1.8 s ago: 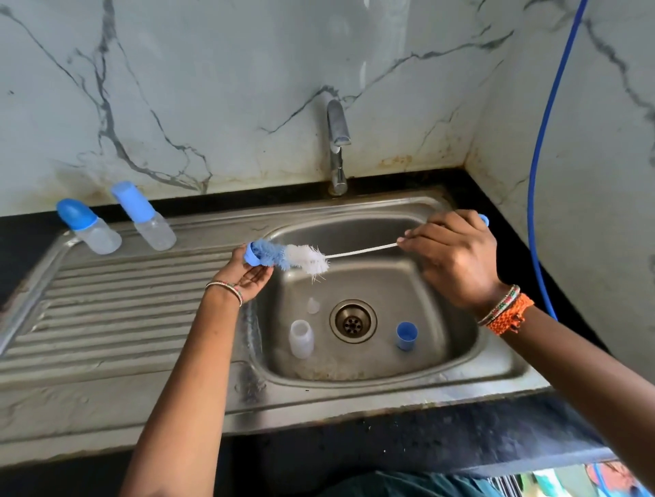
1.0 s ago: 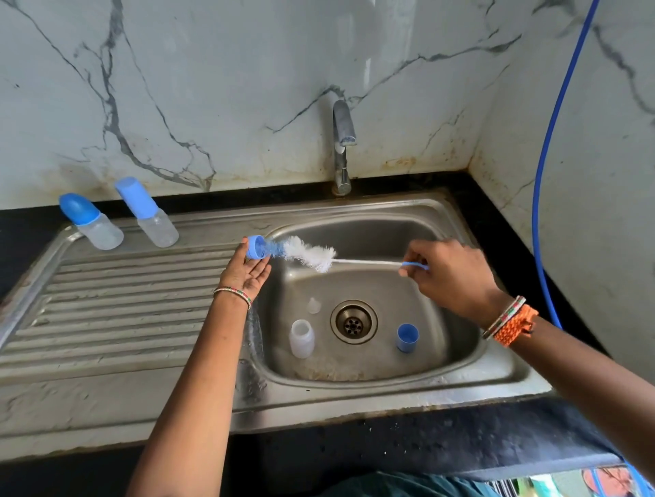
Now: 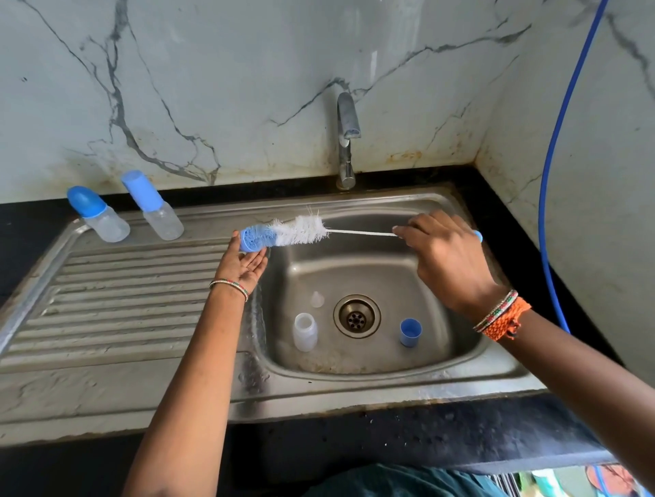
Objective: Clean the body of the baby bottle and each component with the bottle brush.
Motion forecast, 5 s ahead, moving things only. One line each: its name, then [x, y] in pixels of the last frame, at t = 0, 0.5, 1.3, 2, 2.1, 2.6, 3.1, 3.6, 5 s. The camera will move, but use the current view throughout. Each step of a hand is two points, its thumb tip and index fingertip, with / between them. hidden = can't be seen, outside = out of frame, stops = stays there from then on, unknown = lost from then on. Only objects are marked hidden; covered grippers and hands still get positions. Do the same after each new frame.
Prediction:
blue and white bottle brush: [353, 233] [358, 230] [349, 280] [352, 265] [351, 248] [350, 267] [359, 237] [360, 239] [366, 233]
left hand: [243, 231]/[253, 242] [252, 233]/[263, 242] [239, 229]/[263, 232] [233, 226]/[259, 230] [231, 227]/[259, 230] [231, 230]/[259, 236] [240, 229]/[271, 233] [240, 228]/[267, 232] [256, 232]/[270, 239]
right hand: [427, 246]/[405, 229] [427, 238]/[416, 234] [394, 289]/[391, 309] [396, 264]/[407, 281] [401, 248]/[407, 255] [391, 267]/[405, 262] [424, 240]/[423, 239] [424, 247]/[419, 244] [431, 240]/[420, 223]

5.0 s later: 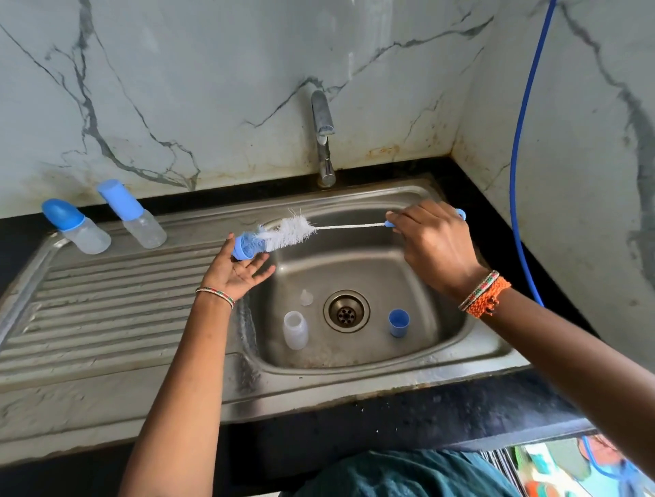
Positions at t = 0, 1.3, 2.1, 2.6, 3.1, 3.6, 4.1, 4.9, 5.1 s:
blue and white bottle brush: [346, 226] [329, 264] [337, 255] [334, 258] [333, 264] [336, 254] [332, 249] [335, 235] [330, 217]
blue bottle screw ring: [244, 247] [224, 235] [235, 251] [231, 250] [239, 252] [228, 235] [228, 240] [237, 247] [235, 245]
left hand: [239, 233]/[253, 240] [216, 227]/[233, 226] [229, 242]/[247, 242] [225, 241]/[242, 240] [228, 243]/[248, 246] [215, 229]/[243, 227] [226, 227]/[242, 230] [233, 233]/[246, 239] [226, 233]/[249, 244]
right hand: [409, 230]/[397, 214] [371, 261]/[368, 276] [393, 250]/[393, 257] [382, 250]/[385, 262] [363, 257]/[380, 276] [378, 242]/[392, 270] [387, 259]/[397, 272] [385, 216]/[387, 229] [392, 212]/[379, 206]

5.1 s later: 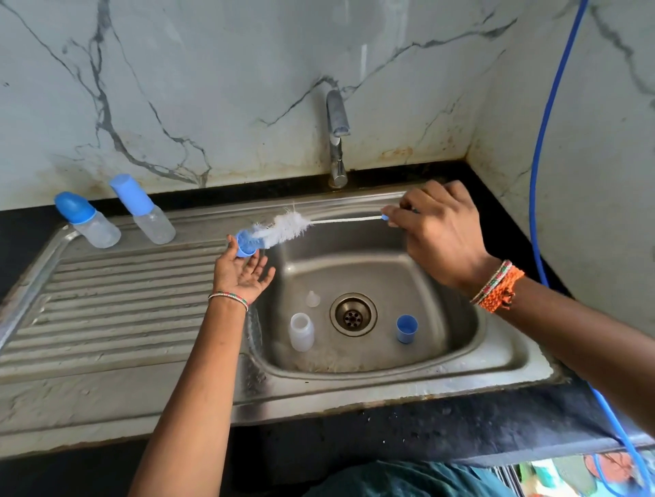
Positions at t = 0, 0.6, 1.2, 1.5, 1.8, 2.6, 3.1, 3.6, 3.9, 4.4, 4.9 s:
blue and white bottle brush: [343, 220] [350, 268] [390, 219] [350, 227] [342, 227] [368, 228] [366, 237] [356, 252] [367, 249] [374, 236] [355, 268]
blue bottle screw ring: [245, 244] [249, 243] [291, 253] [312, 269] [311, 275] [312, 281] stops
clear bottle nipple: [313, 299] [313, 299] [313, 299] [313, 299] [308, 285] [291, 242] [254, 218] [235, 221] [239, 220] [261, 225] [257, 239]
left hand: [236, 232]/[259, 243] [242, 234]/[259, 243] [293, 256]/[287, 245] [313, 278]/[307, 264] [315, 287]/[306, 276] [288, 240]/[292, 240] [253, 207]/[265, 212] [237, 216]/[253, 215] [244, 212]/[254, 217] [261, 211]/[271, 212] [249, 226]/[265, 228]
right hand: [407, 218]/[394, 211] [400, 254]/[399, 271] [440, 239]/[439, 257] [397, 227]/[404, 238] [390, 235]/[388, 240] [418, 245]/[412, 244] [431, 266]/[424, 256] [419, 277]/[410, 269] [441, 276]/[426, 264] [440, 257]/[435, 256] [414, 275]/[414, 270]

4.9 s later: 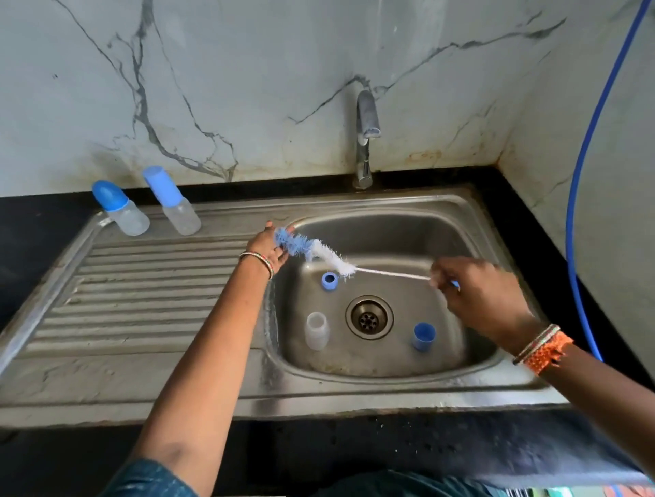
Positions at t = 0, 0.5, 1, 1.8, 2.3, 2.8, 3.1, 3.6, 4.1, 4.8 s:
blue and white bottle brush: [377, 273] [363, 286] [358, 278] [347, 288] [360, 280] [337, 297] [346, 239] [336, 332] [378, 245] [370, 260]
clear bottle nipple: [279, 237] [260, 252] [254, 248] [250, 227] [259, 242] [246, 247] [244, 242] [265, 236] [265, 228] [269, 234]
left hand: [273, 223]/[288, 226] [265, 243]/[275, 247] [252, 236]/[262, 239] [249, 222]/[259, 218] [256, 234]/[272, 232] [241, 236]/[258, 234] [233, 236]/[254, 228] [268, 222]/[273, 226] [258, 218]/[276, 213] [257, 224]/[273, 218]
right hand: [438, 283]/[437, 279] [434, 292]/[417, 281] [410, 300]/[408, 312] [400, 308]/[393, 327] [406, 302]/[408, 307] [383, 305]/[378, 313] [394, 264]/[373, 264] [382, 345]/[380, 356] [435, 270]/[434, 277] [420, 271]/[421, 286]

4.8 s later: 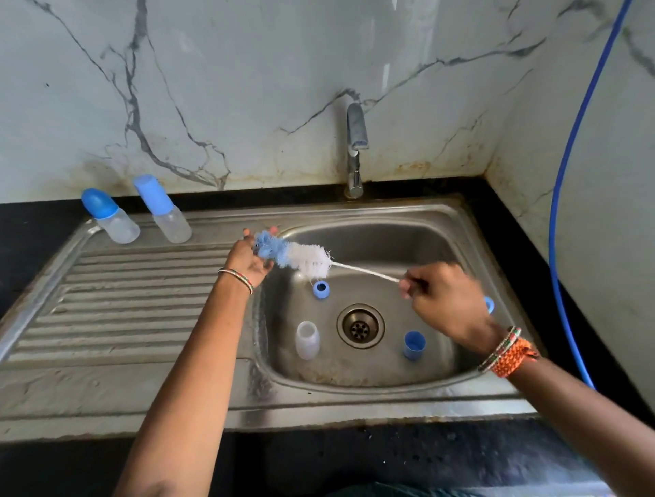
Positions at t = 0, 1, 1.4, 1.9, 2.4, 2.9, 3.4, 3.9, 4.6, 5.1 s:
blue and white bottle brush: [358, 270] [387, 225] [351, 230] [386, 231] [431, 238] [435, 227] [413, 252] [380, 239] [354, 260] [350, 263]
clear bottle nipple: [259, 243] [309, 254] [312, 302] [312, 305] stops
blue bottle cap: [413, 344] [413, 344] [413, 344] [413, 344] [415, 354] [373, 264] [282, 209] [274, 209] [248, 223] [245, 234]
left hand: [248, 233]/[264, 227] [312, 256]/[319, 252] [315, 313]/[314, 305] [370, 289]/[365, 295] [424, 338]/[407, 351] [371, 255]/[377, 264] [272, 196]/[285, 210] [278, 200]/[274, 199] [246, 219]/[253, 222] [247, 227]/[255, 229]
right hand: [407, 280]/[409, 295] [421, 253]/[419, 266] [388, 244]/[387, 252] [423, 248]/[422, 257] [471, 256]/[473, 268] [481, 259]/[483, 270] [488, 282]/[466, 267] [443, 262]/[428, 243] [426, 276]/[425, 274] [402, 285]/[403, 296]

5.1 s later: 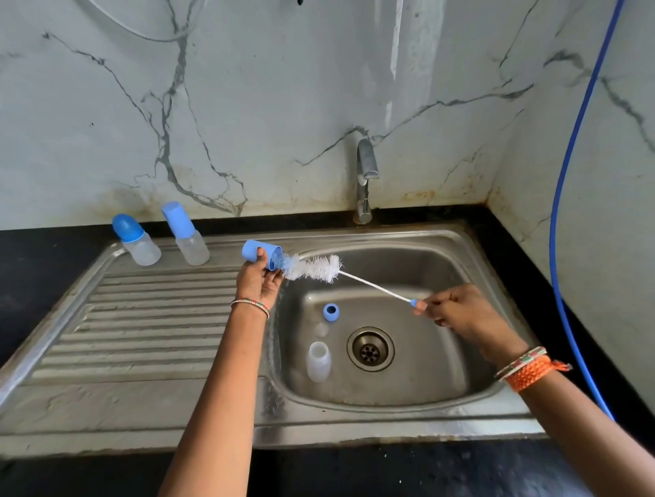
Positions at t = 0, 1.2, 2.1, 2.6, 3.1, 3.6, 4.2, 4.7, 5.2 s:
blue and white bottle brush: [363, 282] [360, 315] [356, 303] [356, 293] [351, 291] [357, 302] [357, 320] [357, 325] [363, 311]
blue bottle cap: [263, 255] [270, 267] [258, 277] [258, 266] [261, 269] [266, 272] [262, 276] [265, 273] [265, 279]
left hand: [265, 249]/[272, 251] [269, 262]/[278, 264] [259, 253]/[276, 269] [253, 247]/[274, 260] [257, 255]/[271, 264] [263, 255]/[279, 269] [259, 257]/[259, 263] [259, 251]/[267, 261] [258, 256]/[257, 266]
right hand: [413, 302]/[414, 313] [404, 329]/[405, 351] [423, 322]/[407, 316] [421, 319]/[406, 313] [414, 315]/[398, 308] [407, 327]/[403, 327] [403, 328]/[397, 343] [403, 340]/[397, 352] [415, 328]/[404, 340]

